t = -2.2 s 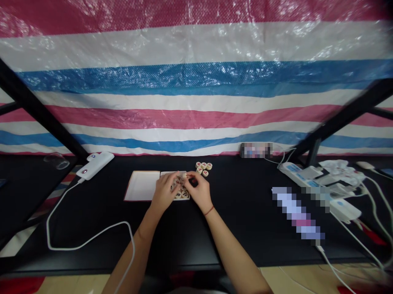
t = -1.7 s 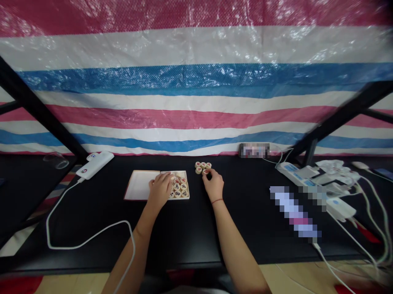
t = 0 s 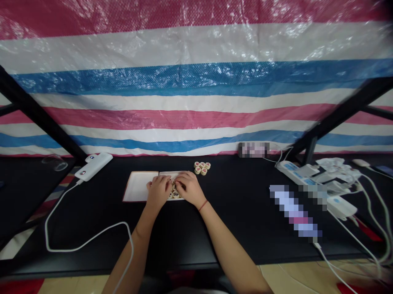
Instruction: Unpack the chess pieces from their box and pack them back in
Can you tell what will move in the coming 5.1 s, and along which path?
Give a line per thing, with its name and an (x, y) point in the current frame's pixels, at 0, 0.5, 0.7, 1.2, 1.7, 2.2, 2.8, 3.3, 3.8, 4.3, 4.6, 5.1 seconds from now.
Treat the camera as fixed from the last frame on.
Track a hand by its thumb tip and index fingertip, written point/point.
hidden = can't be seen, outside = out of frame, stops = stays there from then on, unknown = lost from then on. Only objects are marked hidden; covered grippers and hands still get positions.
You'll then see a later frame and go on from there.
round wooden chess piece: hidden hidden (173, 181) (174, 179) (177, 178) (196, 171) (210, 166) (211, 165) hidden hidden hidden hidden
round wooden chess piece: hidden hidden hidden hidden hidden hidden (175, 178) (174, 178) (211, 162) (208, 165) stops
left hand: (169, 182)/(171, 178) (169, 181)/(169, 182) (171, 180)/(170, 180) (173, 178)/(173, 178) (177, 181)/(178, 176) stops
right hand: (177, 182)/(173, 183) (177, 184)/(174, 180) (177, 183)/(174, 180) (176, 184)/(175, 179) (177, 184)/(175, 177) (211, 169)/(210, 159) (211, 169)/(210, 161) (180, 185)/(174, 178) (211, 165)/(211, 160) (209, 167)/(207, 164) stops

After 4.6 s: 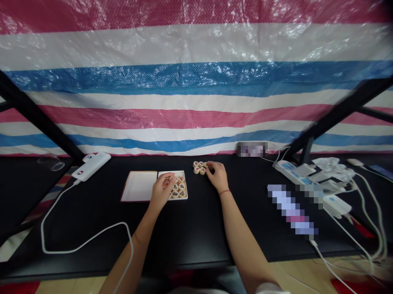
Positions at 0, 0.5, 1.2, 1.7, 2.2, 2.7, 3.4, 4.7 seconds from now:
round wooden chess piece: hidden hidden (174, 178) (176, 178) (210, 164) (210, 165) stops
right hand: (208, 168)/(206, 164) (208, 168)/(206, 165) (207, 168)/(203, 165) (180, 185)/(175, 180) (208, 166)/(206, 162) (208, 168)/(206, 163) (212, 168)/(212, 161) (184, 183)/(182, 177)

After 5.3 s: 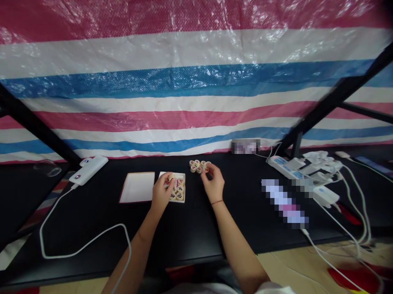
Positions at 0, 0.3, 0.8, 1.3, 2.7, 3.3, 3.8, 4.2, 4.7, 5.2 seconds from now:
round wooden chess piece: (170, 178) (172, 177) (188, 179) (208, 173) (205, 170) stops
round wooden chess piece: hidden hidden hidden hidden hidden hidden hidden (187, 185) (214, 173) (209, 170)
left hand: (173, 179)/(172, 176) (174, 179)/(174, 172) (183, 187)/(184, 178) (176, 184)/(180, 183) (169, 190)/(169, 182) (173, 189)/(170, 185) (181, 182)/(179, 185) (187, 184)/(187, 182) (189, 191)/(194, 189) (195, 194)/(194, 186)
right hand: (203, 171)/(205, 166) (206, 172)/(207, 168) (187, 182)/(187, 176) (207, 174)/(208, 170) (184, 190)/(181, 184) (185, 190)/(183, 184) (186, 190)/(183, 184) (187, 189)/(187, 183) (215, 175)/(216, 173) (210, 173)/(209, 171)

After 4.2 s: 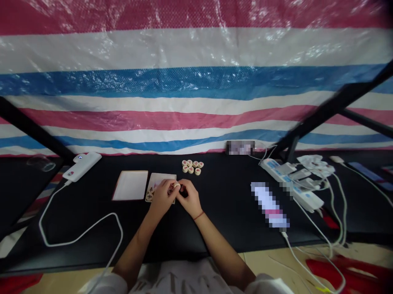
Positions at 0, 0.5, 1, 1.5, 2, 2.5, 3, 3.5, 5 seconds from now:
round wooden chess piece: (177, 186) (206, 174) (201, 171) (201, 172) hidden hidden hidden hidden hidden
round wooden chess piece: hidden (178, 191) (183, 193) (203, 177) (202, 170) stops
round wooden chess piece: hidden hidden hidden hidden hidden hidden hidden (158, 182) (183, 177)
left hand: (177, 186)/(177, 183) (177, 195)/(182, 192) (183, 196)/(184, 189) (168, 196)/(165, 183) (156, 200)/(156, 188) (158, 198)/(155, 186) (153, 193)/(153, 193) (161, 185)/(161, 180) (166, 183)/(170, 181)
right hand: (177, 191)/(177, 184) (206, 176)/(208, 174) (201, 175)/(200, 172) (201, 178)/(202, 172) (202, 172)/(203, 170) (173, 182)/(172, 188) (173, 182)/(174, 189) (170, 188)/(173, 180) (183, 179)/(184, 176)

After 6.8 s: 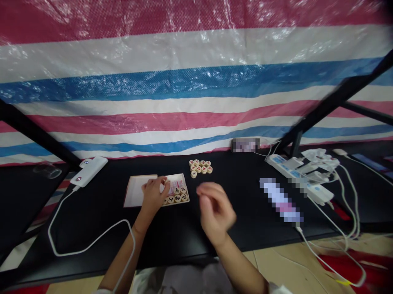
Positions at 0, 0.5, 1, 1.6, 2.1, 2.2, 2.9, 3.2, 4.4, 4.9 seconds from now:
round wooden chess piece: hidden (174, 178) (180, 176) (201, 178) (201, 176) (201, 176) hidden hidden hidden hidden
round wooden chess piece: hidden hidden hidden (176, 176) (186, 183) (188, 183) (201, 175) stops
round wooden chess piece: hidden hidden hidden hidden hidden hidden hidden hidden (182, 184) (201, 178)
left hand: (168, 182)/(168, 179) (175, 181)/(176, 175) (178, 178)/(178, 173) (181, 178)/(178, 174) (184, 187)/(189, 180) (185, 187)/(190, 179) (185, 185)/(189, 181) (184, 185)/(188, 181) (179, 188)/(181, 185) (180, 179)/(179, 176)

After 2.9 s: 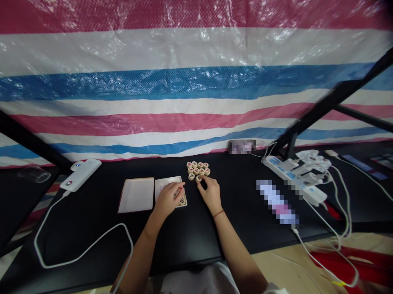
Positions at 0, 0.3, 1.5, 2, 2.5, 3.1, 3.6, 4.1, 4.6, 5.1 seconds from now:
round wooden chess piece: hidden hidden (180, 187) (198, 181) (204, 180) (204, 180) hidden hidden hidden hidden
round wooden chess piece: hidden hidden hidden (174, 183) (182, 189) (209, 180) (205, 179) stops
round wooden chess piece: hidden hidden hidden hidden hidden hidden hidden hidden (186, 192) (211, 181)
left hand: (182, 189)/(186, 184) (181, 188)/(186, 185) (176, 191)/(179, 189) (177, 183)/(176, 179) (181, 190)/(182, 183) (178, 188)/(179, 186) (177, 189)/(179, 187) (179, 191)/(179, 193) (185, 190)/(186, 190) (177, 193)/(175, 184)
right hand: (199, 181)/(199, 177) (199, 180)/(199, 176) (184, 191)/(181, 186) (198, 185)/(198, 181) (190, 188)/(191, 181) (208, 183)/(210, 178) (205, 182)/(205, 179) (181, 207)/(183, 190) (184, 201)/(185, 190) (212, 182)/(213, 178)

